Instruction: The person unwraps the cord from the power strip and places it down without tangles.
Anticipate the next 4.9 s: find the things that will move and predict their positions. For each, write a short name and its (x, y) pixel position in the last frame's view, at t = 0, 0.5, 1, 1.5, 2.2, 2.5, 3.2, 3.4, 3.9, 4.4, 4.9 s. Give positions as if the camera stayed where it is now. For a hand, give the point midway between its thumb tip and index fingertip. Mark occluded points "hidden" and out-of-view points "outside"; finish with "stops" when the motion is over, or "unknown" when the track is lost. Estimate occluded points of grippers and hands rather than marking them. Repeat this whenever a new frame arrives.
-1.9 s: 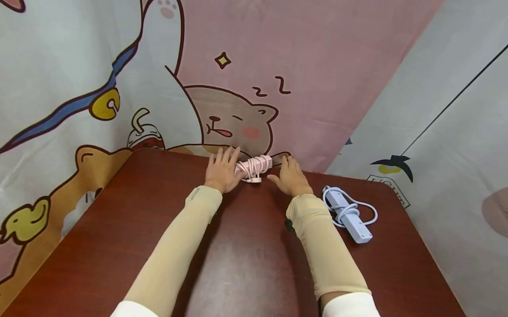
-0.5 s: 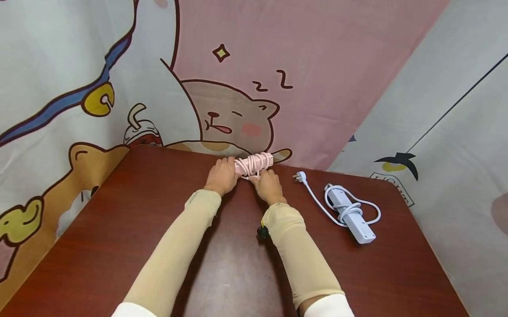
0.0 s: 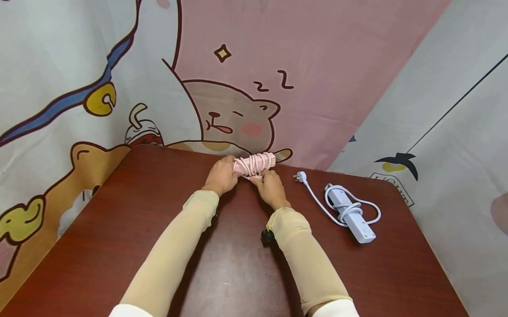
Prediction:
pink power strip with cord: (253, 164) (258, 160) (261, 163) (259, 169) (256, 183) (256, 188) (257, 190) (256, 188) (256, 186) (254, 183) (251, 179)
left hand: (242, 166) (247, 161) (249, 162) (248, 168) (245, 182) (246, 185) (247, 186) (247, 184) (246, 180) (244, 177) (241, 175)
right hand: (261, 178) (267, 177) (270, 179) (275, 181) (288, 181) (288, 180) (291, 172) (293, 171) (295, 168) (295, 173) (295, 188)

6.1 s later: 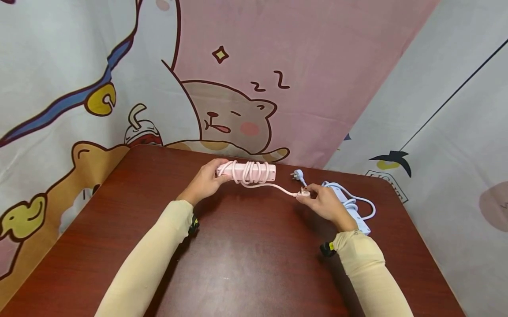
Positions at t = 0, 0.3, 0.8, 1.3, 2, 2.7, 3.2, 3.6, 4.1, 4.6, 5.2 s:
right hand: (307, 195) (310, 192) (313, 187) (318, 176) (324, 165) (331, 168) (335, 181) (332, 200) (333, 212) (346, 199) (353, 191)

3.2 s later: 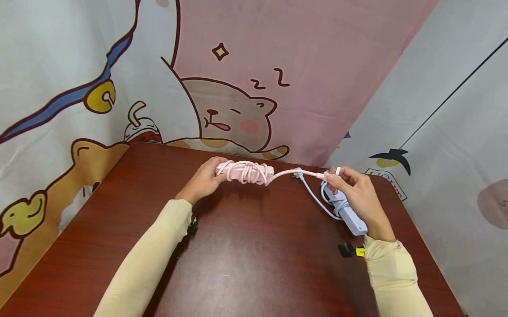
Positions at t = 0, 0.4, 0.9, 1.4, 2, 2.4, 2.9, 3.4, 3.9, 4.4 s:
right hand: (335, 179) (332, 198) (332, 209) (346, 197) (352, 189) (347, 190) (339, 199) (298, 174) (281, 177) (285, 175)

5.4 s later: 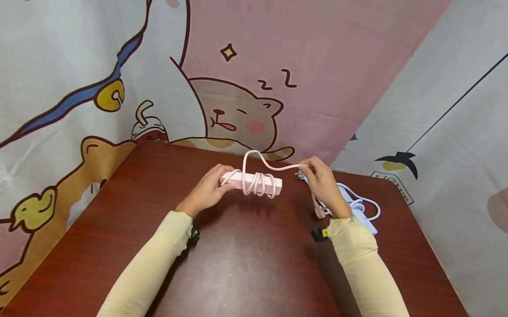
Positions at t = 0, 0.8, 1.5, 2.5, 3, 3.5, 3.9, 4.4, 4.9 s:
pink power strip with cord: (252, 182) (249, 172) (257, 177) (253, 185) (255, 184) (252, 176) (250, 166) (245, 164) (243, 160)
left hand: (241, 179) (236, 170) (245, 173) (250, 180) (250, 179) (241, 172) (239, 164) (233, 163) (232, 161)
right hand: (305, 167) (314, 188) (296, 181) (247, 172) (257, 173) (266, 172) (275, 175) (277, 187) (282, 187)

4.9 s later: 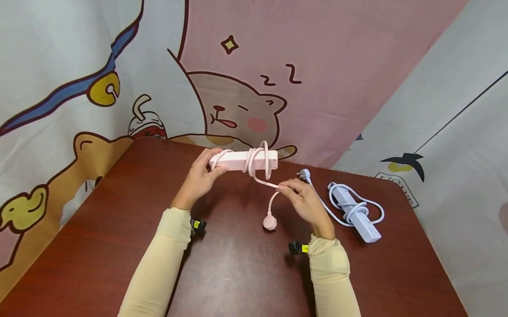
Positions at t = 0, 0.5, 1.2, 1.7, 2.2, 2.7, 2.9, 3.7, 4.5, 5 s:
pink power strip with cord: (244, 160) (249, 167) (249, 171) (247, 166) (243, 161) (250, 167) (252, 169) (257, 179) (250, 163) (247, 159)
left hand: (232, 160) (237, 164) (238, 168) (234, 164) (231, 160) (238, 165) (239, 166) (248, 174) (237, 161) (233, 158)
right hand: (284, 188) (294, 182) (305, 174) (306, 184) (303, 213) (301, 206) (303, 192) (284, 181) (298, 179) (292, 183)

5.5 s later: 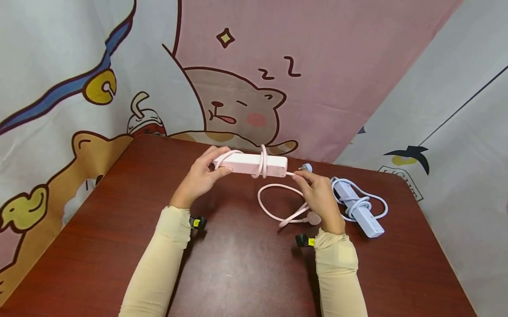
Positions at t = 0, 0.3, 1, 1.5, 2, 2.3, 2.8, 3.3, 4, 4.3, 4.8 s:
pink power strip with cord: (251, 164) (253, 169) (251, 172) (245, 163) (237, 153) (236, 149) (241, 156) (245, 164) (247, 173) (247, 180) (241, 170)
left hand: (238, 160) (242, 165) (240, 167) (232, 160) (225, 153) (224, 151) (229, 155) (232, 160) (236, 168) (236, 173) (228, 166)
right hand: (299, 175) (304, 173) (311, 168) (308, 176) (303, 189) (302, 190) (305, 187) (308, 183) (314, 176) (321, 170) (323, 167)

